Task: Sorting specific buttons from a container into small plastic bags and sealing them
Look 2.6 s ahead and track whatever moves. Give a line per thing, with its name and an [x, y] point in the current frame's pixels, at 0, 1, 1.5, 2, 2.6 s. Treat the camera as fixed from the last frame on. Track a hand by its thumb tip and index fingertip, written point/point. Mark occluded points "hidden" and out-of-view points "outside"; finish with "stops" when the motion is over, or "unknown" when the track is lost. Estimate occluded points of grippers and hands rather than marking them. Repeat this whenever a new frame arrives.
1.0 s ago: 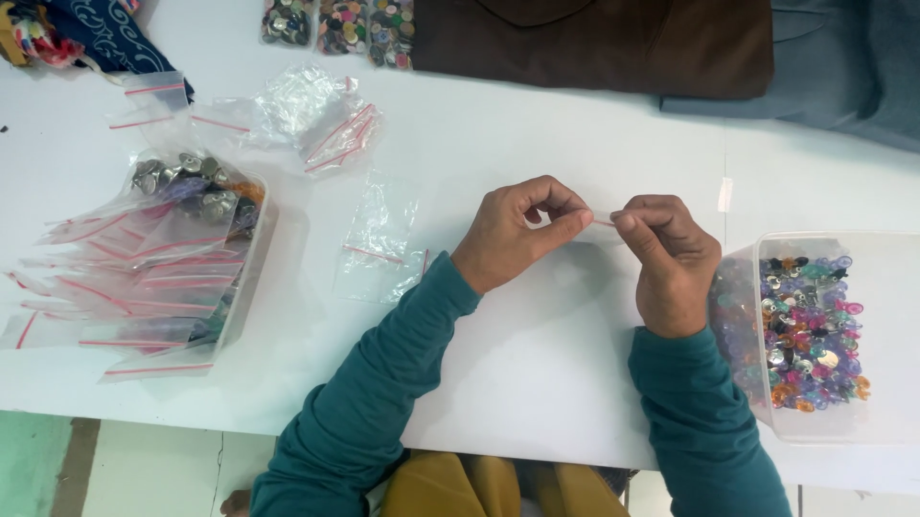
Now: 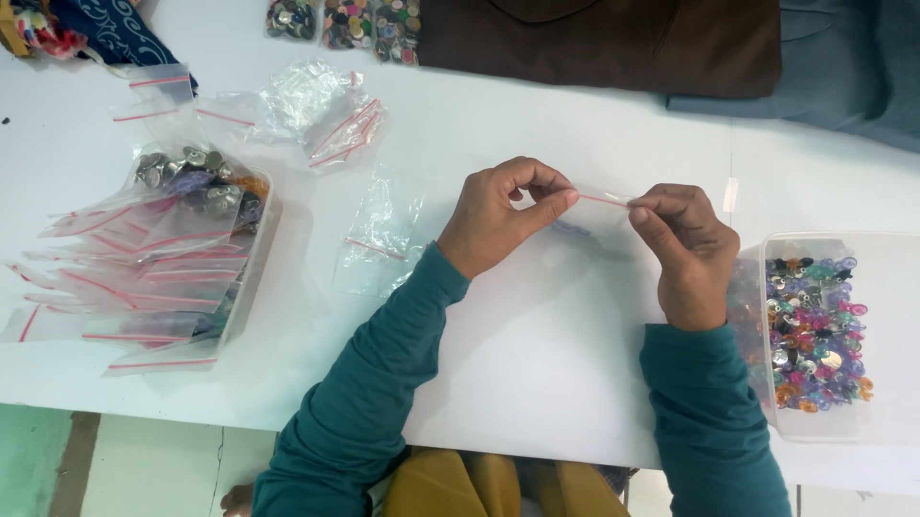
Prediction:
small zip bag of purple buttons: [597, 214] [592, 234] [582, 235] [521, 239] [311, 309]
left hand: [569, 198]/[568, 193] [580, 200]/[580, 198] [571, 205]/[571, 202] [497, 210]/[502, 207] [75, 441]/[59, 428]
right hand: [634, 207]/[634, 206] [549, 253]/[559, 246] [542, 251]/[551, 249] [504, 256]/[517, 258] [298, 325]/[308, 328]

